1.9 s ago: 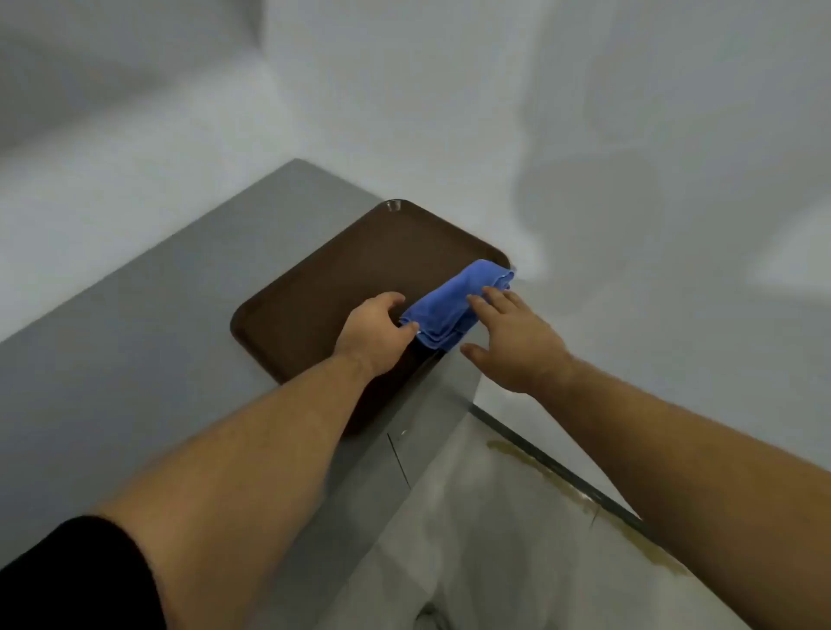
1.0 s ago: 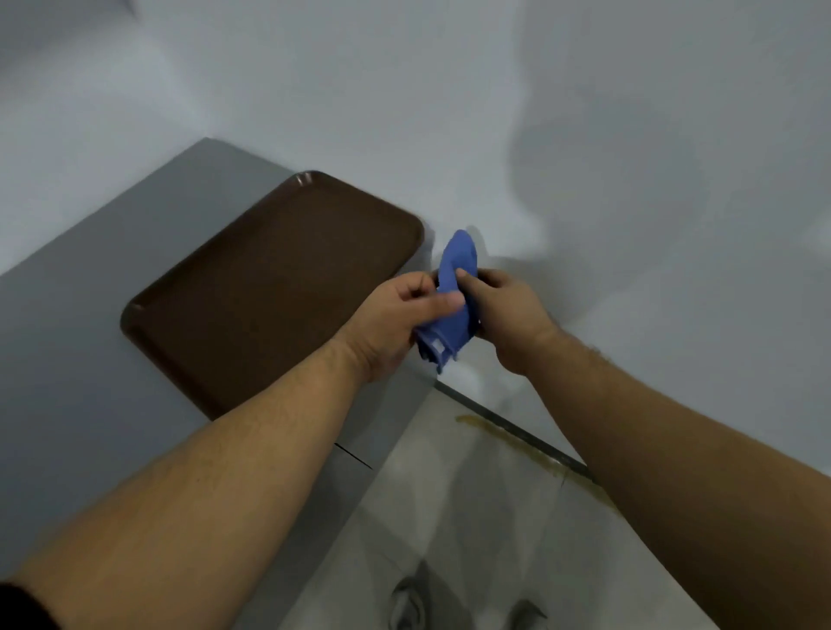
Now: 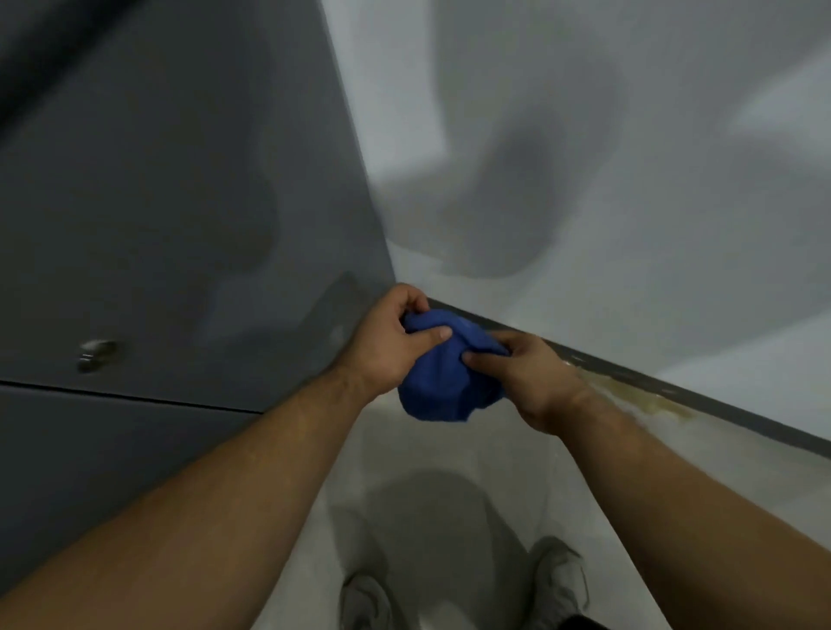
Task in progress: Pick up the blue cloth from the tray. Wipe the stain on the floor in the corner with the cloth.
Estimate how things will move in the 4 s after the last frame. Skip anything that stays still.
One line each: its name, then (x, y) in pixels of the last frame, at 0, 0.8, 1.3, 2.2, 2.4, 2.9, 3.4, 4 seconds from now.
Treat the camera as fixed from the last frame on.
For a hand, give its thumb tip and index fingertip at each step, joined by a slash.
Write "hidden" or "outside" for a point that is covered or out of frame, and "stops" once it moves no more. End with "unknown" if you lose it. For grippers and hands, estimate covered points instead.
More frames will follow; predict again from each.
blue cloth: (447, 368) (451, 392) (448, 377) (442, 354) (461, 355) (460, 354) (468, 370) (481, 375)
left hand: (444, 330)/(429, 316) (435, 378)/(438, 367) (426, 380)/(415, 350) (424, 369)/(408, 340) (427, 378)/(408, 340) (436, 394)/(409, 340) (455, 406)/(433, 348) (458, 409)/(451, 351)
right hand: (466, 355)/(462, 344) (472, 380)/(474, 360) (457, 373)/(462, 351) (419, 359)/(421, 333) (438, 354)/(447, 328) (440, 351)/(445, 327) (446, 368)/(451, 343) (460, 371)/(466, 347)

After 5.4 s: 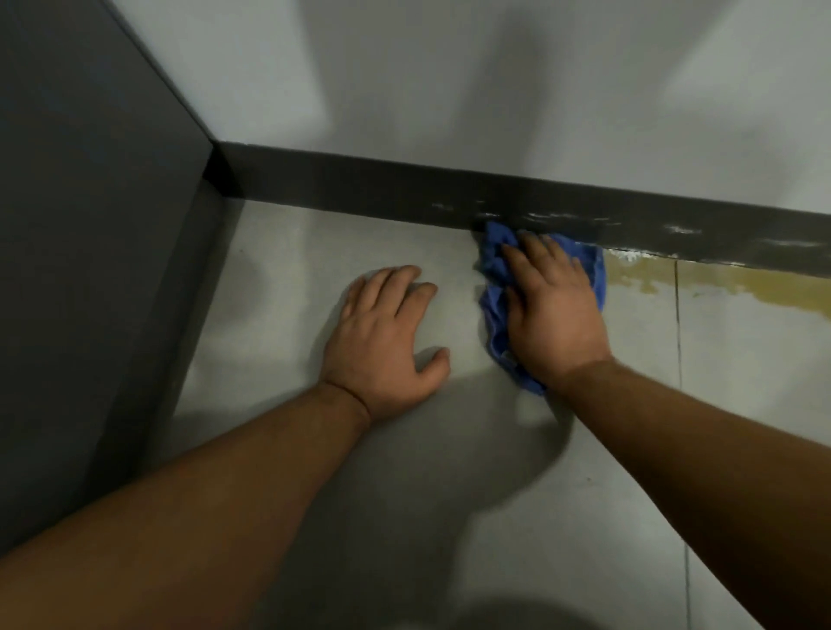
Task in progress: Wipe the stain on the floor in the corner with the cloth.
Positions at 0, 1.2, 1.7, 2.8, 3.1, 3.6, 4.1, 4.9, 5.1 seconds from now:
blue cloth: (538, 299) (391, 198) (549, 251) (569, 333) (624, 356) (625, 336) (665, 338) (641, 362) (650, 341)
left hand: (442, 350)/(425, 285) (413, 326)/(387, 277) (415, 332)/(392, 275) (506, 345)/(490, 293) stops
right hand: (507, 287)/(509, 244) (411, 210)/(409, 188) (571, 251)/(557, 231) (526, 320)/(536, 266) (578, 331)/(604, 282) (612, 300)/(618, 253) (663, 292)/(687, 261) (625, 339)/(616, 296) (626, 305)/(643, 265)

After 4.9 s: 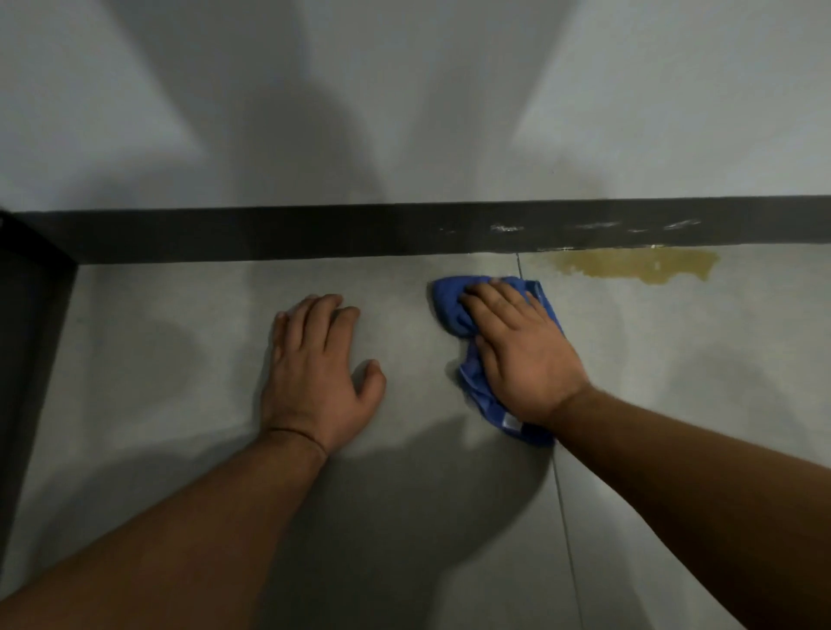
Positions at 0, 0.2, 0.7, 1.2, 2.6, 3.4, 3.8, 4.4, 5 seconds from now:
blue cloth: (496, 353) (505, 331) (520, 354) (577, 366) (558, 314) (571, 348) (616, 329) (615, 319) (645, 313)
left hand: (371, 365)/(350, 316) (372, 366)/(351, 317) (374, 364)/(352, 316) (380, 365)/(352, 320) (610, 314)/(578, 260) (598, 350)/(584, 295) (649, 337)/(642, 281) (643, 322)/(632, 271) (677, 324)/(673, 273)
right hand: (475, 336)/(468, 296) (477, 303)/(488, 264) (483, 341)/(492, 288) (535, 356)/(544, 296) (682, 353)/(703, 308) (697, 350)/(713, 306) (727, 331)/(753, 299) stops

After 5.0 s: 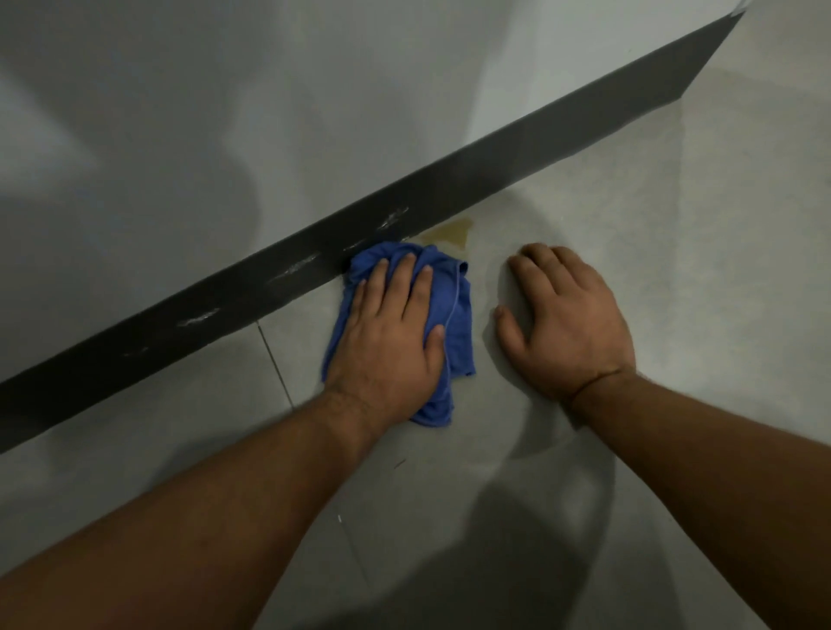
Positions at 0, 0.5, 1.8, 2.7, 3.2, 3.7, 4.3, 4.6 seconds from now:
blue cloth: (404, 326) (415, 326) (489, 314) (320, 292) (333, 281) (271, 326) (171, 383) (134, 407)
left hand: (436, 324)/(418, 267) (446, 329)/(433, 268) (443, 361)/(432, 310) (255, 448)/(221, 394) (249, 454)/(220, 396) (119, 479)/(104, 434) (112, 483)/(91, 434) (110, 484)/(94, 439)
right hand: (500, 305)/(522, 253) (518, 302)/(529, 255) (555, 303)/(570, 265) (356, 279)/(355, 239) (360, 259)/(369, 225) (297, 304)/(296, 277) (198, 349)/(166, 333) (147, 388)/(114, 376)

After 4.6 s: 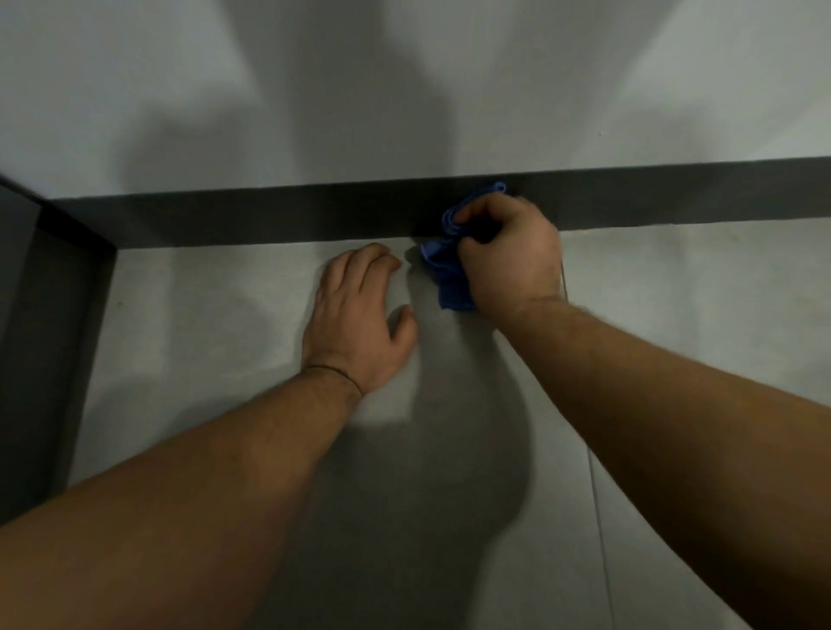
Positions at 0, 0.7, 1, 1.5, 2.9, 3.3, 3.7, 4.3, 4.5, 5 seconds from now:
blue cloth: (454, 253) (449, 278) (464, 281) (453, 298) (720, 269) (716, 273) (533, 230) outside outside (597, 311)
left hand: (408, 307)/(391, 265) (397, 308)/(386, 269) (350, 317)/(345, 284) (341, 321)/(332, 303) (547, 345)/(528, 289) (575, 340)/(545, 275) (547, 337)/(516, 277) (587, 348)/(565, 294) (605, 339)/(580, 289) (547, 329)/(547, 286)
right hand: (473, 243)/(458, 219) (455, 277)/(449, 281) (410, 347)/(368, 322) (390, 327)/(379, 274) (671, 269)/(664, 226) (701, 281)/(714, 245) (534, 250)/(532, 214) outside (815, 294)/outside (577, 352)/(539, 302)

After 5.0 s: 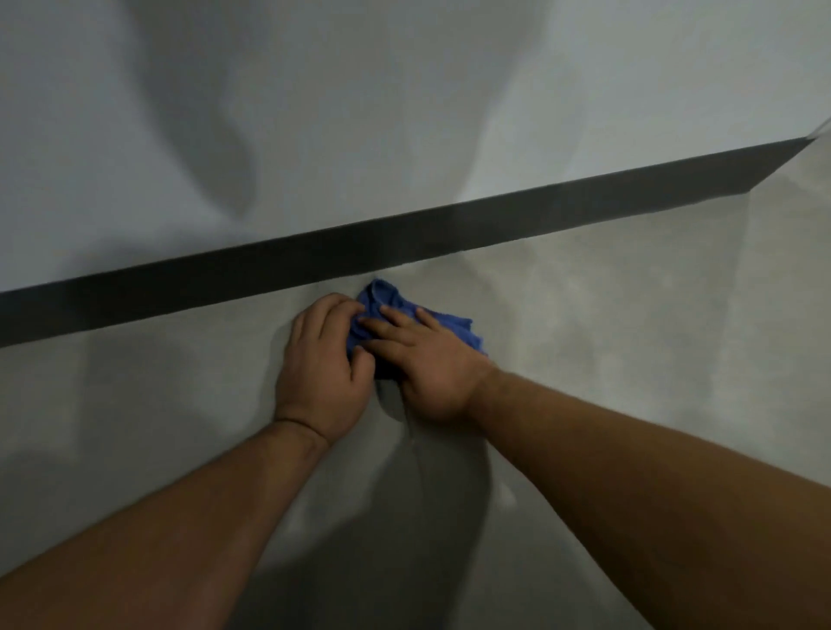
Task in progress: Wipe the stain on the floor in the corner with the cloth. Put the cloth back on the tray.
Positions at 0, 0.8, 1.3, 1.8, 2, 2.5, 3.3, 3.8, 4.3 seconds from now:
blue cloth: (405, 331) (312, 371) (346, 328) (364, 337) (358, 330) hidden hidden hidden hidden
left hand: (357, 354)/(357, 318) (223, 373)/(233, 349) (271, 364)/(273, 342) (308, 335)/(303, 339) (292, 327)/(288, 320) unknown
right hand: (395, 369)/(357, 333) (234, 441)/(223, 373) (328, 351)/(315, 312) (405, 326)/(414, 307) (404, 297)/(411, 285) unknown

